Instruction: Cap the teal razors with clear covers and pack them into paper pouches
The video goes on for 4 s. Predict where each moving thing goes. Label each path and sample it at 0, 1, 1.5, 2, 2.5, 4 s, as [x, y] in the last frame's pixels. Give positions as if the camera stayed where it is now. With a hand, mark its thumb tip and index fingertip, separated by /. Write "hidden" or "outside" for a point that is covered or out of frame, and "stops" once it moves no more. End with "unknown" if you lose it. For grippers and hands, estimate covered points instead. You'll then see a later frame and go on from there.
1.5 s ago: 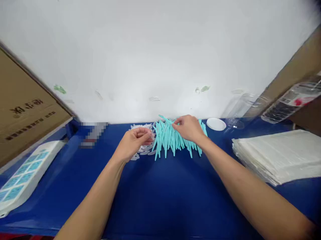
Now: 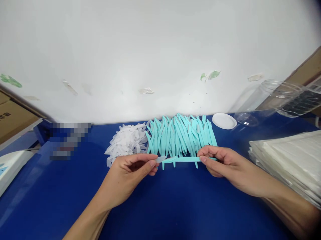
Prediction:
teal razor: [190, 159] [193, 200] [187, 203] stops
teal razor: hidden hidden hidden [154, 142] [179, 150] [187, 167]
clear razor cover: [160, 159] [169, 204] [165, 209] stops
clear razor cover: hidden hidden [143, 164] [145, 164] [146, 152] [160, 167]
left hand: [155, 163]/[157, 158] [169, 208]/[165, 217] [146, 166]/[146, 164] [143, 166]/[144, 170] [145, 156]/[147, 150] [160, 164]/[157, 175]
right hand: [201, 156]/[201, 164] [199, 199]/[204, 208] [169, 164]/[183, 173] [150, 146]/[154, 144] [179, 151]/[184, 158] [191, 170]/[194, 173]

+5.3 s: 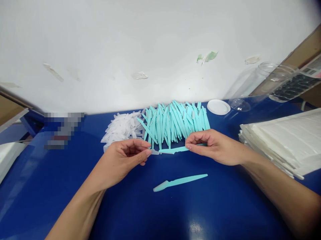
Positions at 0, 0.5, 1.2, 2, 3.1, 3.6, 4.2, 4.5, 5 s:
teal razor: [181, 181] [181, 181] [188, 197] [186, 202] [187, 197] stops
teal razor: [184, 149] [183, 168] [181, 176] stops
teal razor: hidden hidden hidden [154, 125] [181, 158] [183, 148] [182, 151] [183, 152] [184, 150]
clear razor cover: [160, 187] [160, 187] [165, 190] [162, 191] [162, 194] stops
clear razor cover: [154, 152] [165, 173] [161, 184] [162, 185] [163, 188] stops
clear razor cover: hidden hidden hidden hidden [135, 154] [155, 146] [157, 151] [165, 155] [156, 152]
left hand: [152, 152]/[150, 149] [166, 172]/[166, 172] [168, 193]/[170, 184] [167, 202]/[170, 187] [132, 157]/[135, 156] [150, 145]/[155, 143] [153, 150]/[156, 151] [164, 157]/[168, 154] [154, 150]/[155, 155]
right hand: [187, 150]/[191, 153] [181, 169]/[186, 173] [181, 166]/[190, 172] [155, 121]/[156, 127] [183, 158]/[185, 163] [187, 152]/[187, 153] [186, 154]/[187, 157] [184, 155]/[185, 159] [188, 152]/[188, 156]

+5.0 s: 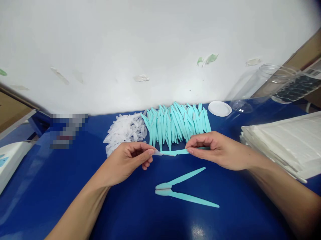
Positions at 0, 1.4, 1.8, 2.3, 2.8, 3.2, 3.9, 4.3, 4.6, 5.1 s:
teal razor: [185, 151] [181, 177] stops
teal razor: hidden [160, 137] [165, 137] [180, 126] [180, 133] [176, 142] [180, 149] [184, 146] [183, 147] [182, 166]
clear razor cover: [157, 153] [163, 182] stops
clear razor cover: hidden hidden hidden hidden [146, 120] [149, 133] [160, 146] [154, 143] [160, 146] [164, 173]
left hand: [155, 151]/[156, 156] [150, 150]/[147, 159] [158, 152]/[161, 154] [147, 109]/[143, 107] [150, 122]/[149, 117] [148, 132]/[145, 130] [162, 150]/[162, 144] [151, 140]/[147, 149] [160, 144]/[157, 154] [162, 173]/[158, 180]
right hand: [188, 154]/[189, 157] [156, 145]/[172, 156] [156, 137]/[166, 149] [179, 130]/[184, 143] [178, 134]/[182, 145] [179, 145]/[179, 154] [180, 153]/[180, 161] [185, 149]/[185, 158] [183, 151]/[183, 159] [180, 166]/[185, 176]

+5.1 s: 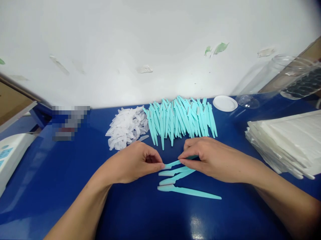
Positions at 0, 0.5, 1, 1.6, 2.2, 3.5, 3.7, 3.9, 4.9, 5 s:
teal razor: [185, 160] [184, 170] stops
teal razor: hidden hidden hidden [169, 126] [171, 125] [182, 143] [183, 144] [183, 157] [184, 168] [184, 168]
clear razor cover: [166, 166] [165, 172] stops
clear razor cover: hidden hidden [140, 134] [143, 135] [142, 127] [157, 133] [160, 142] [164, 159] [165, 168] [165, 168]
left hand: [165, 166]/[160, 173] [142, 143]/[140, 144] [142, 137]/[143, 136] [141, 138]/[142, 140] [144, 131]/[146, 126] [160, 131]/[158, 132] [162, 142]/[159, 143] [163, 160]/[160, 166] [170, 176]/[168, 163] [162, 153]/[159, 150]
right hand: [183, 160]/[187, 169] [182, 157]/[189, 164] [157, 132]/[164, 133] [165, 123]/[171, 129] [171, 124]/[173, 131] [182, 147]/[186, 152] [185, 148]/[186, 152] [187, 156]/[189, 164] [190, 173]/[190, 168] [188, 161]/[191, 161]

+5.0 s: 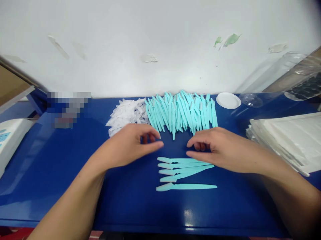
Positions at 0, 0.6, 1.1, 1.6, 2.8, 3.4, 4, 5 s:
teal razor: hidden [168, 116] [177, 113] [179, 133] [182, 139] [186, 156] [184, 158] [184, 158]
clear razor cover: hidden hidden [137, 122] [155, 131] [160, 126] [166, 154] stops
left hand: [164, 145]/[160, 142] [139, 125]/[138, 123] [136, 125]/[139, 120] [156, 131]/[154, 135] [162, 125]/[157, 125] [164, 155]/[160, 157] [171, 174]/[169, 154] [169, 154]/[165, 145]
right hand: [189, 154]/[192, 155] [167, 117]/[172, 119] [178, 114]/[181, 120] [180, 139]/[182, 140] [186, 143]/[187, 148] [189, 156]/[191, 159] [191, 170]/[195, 161] [191, 155]/[199, 154]

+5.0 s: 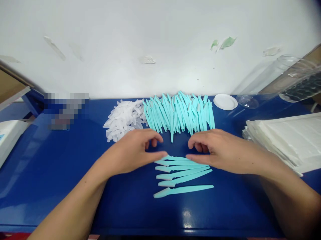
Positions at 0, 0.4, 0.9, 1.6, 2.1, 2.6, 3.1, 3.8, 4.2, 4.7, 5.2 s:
teal razor: hidden hidden [176, 116] [185, 112] [180, 127] [179, 128] [179, 129] [182, 133] [182, 136] [184, 134] [183, 139]
clear razor cover: hidden hidden hidden hidden hidden [134, 123] [141, 123] [152, 128] [161, 136] [160, 133] [166, 141]
left hand: [167, 155]/[162, 146] [137, 114]/[129, 122] [133, 114]/[125, 121] [133, 116]/[127, 117] [138, 121]/[134, 115] [134, 122]/[135, 121] [145, 124]/[146, 124] [151, 129]/[151, 134] [161, 134]/[160, 138] [156, 134]/[159, 136] [167, 138]/[163, 149]
right hand: [188, 157]/[196, 156] [173, 118]/[184, 124] [177, 114]/[182, 120] [190, 116]/[190, 118] [181, 127]/[184, 134] [180, 130]/[183, 136] [179, 131]/[182, 138] [184, 136]/[187, 142] [185, 138]/[188, 148] [187, 137]/[190, 146] [182, 141]/[184, 147]

